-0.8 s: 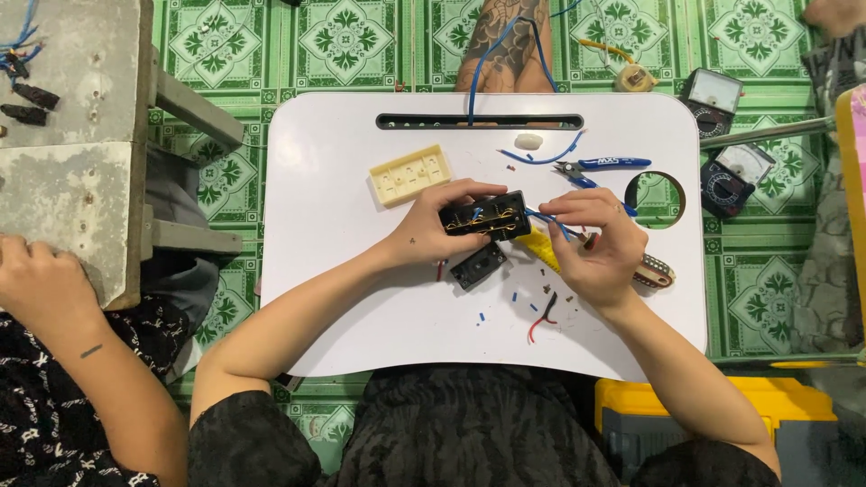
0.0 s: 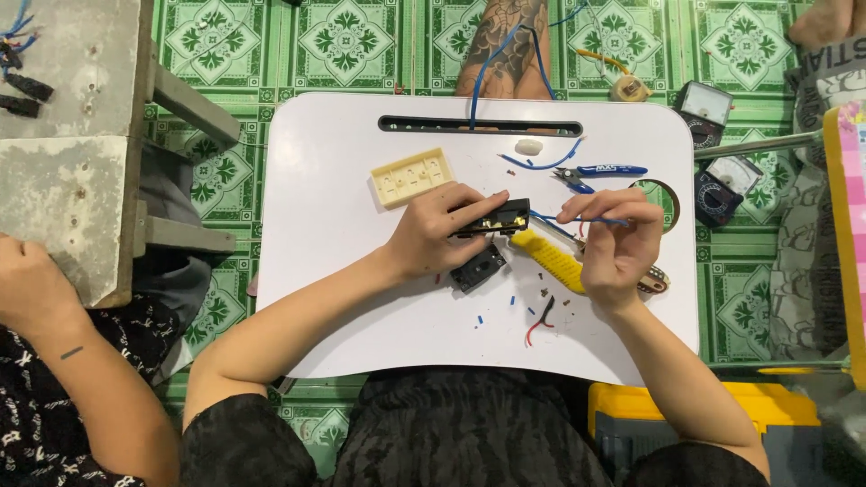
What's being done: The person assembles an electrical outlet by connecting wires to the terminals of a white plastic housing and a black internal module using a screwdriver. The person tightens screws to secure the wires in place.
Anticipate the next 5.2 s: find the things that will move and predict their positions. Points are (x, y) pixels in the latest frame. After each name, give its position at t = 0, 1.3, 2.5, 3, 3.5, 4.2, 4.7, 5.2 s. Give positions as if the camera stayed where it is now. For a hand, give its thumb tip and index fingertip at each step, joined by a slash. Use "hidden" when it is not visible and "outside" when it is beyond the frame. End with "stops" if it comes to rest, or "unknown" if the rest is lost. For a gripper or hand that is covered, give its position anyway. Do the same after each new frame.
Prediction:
black socket module: (492, 218) (464, 180) (449, 183) (454, 188) (452, 188) (455, 192) stops
long screwdriver with patterned handle: (582, 246) (582, 246) (551, 220) (552, 226) (547, 224) (547, 224) (550, 226) (545, 236)
short blue twin wire: (579, 219) (567, 192) (558, 192) stops
left hand: (485, 227)/(507, 194) (466, 196)/(439, 157) (434, 173)/(441, 126) (442, 178)/(455, 133) (440, 177)/(457, 135) (442, 176)/(460, 138) (441, 179)/(457, 139) (447, 180)/(467, 141)
right hand: (601, 213)/(604, 214) (564, 205)/(563, 198) (569, 219)/(565, 208) (567, 222)/(557, 208) (564, 214)/(557, 199) (562, 209)/(558, 204) (559, 202)/(558, 209) (546, 218)/(544, 214)

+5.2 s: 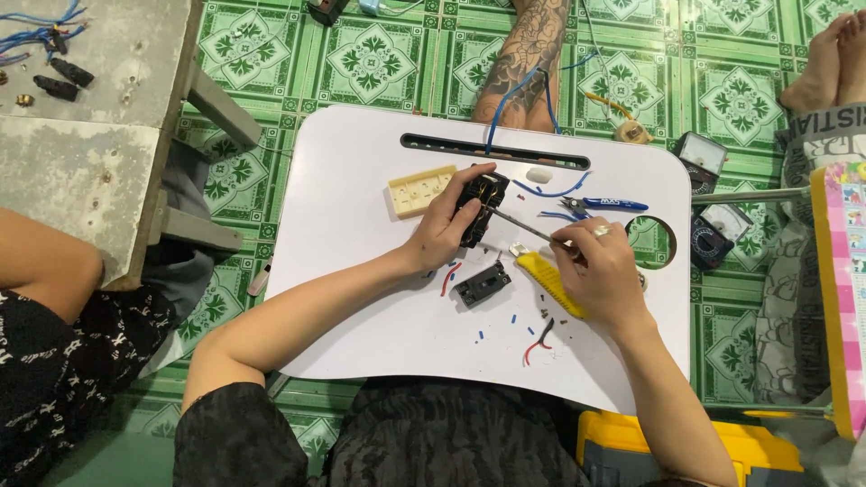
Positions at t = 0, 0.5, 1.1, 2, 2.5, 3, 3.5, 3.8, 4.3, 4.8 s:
left hand: (469, 195)/(492, 160) (477, 202)/(501, 168) (484, 209)/(511, 173) (480, 207)/(509, 177) (478, 206)/(505, 177) stops

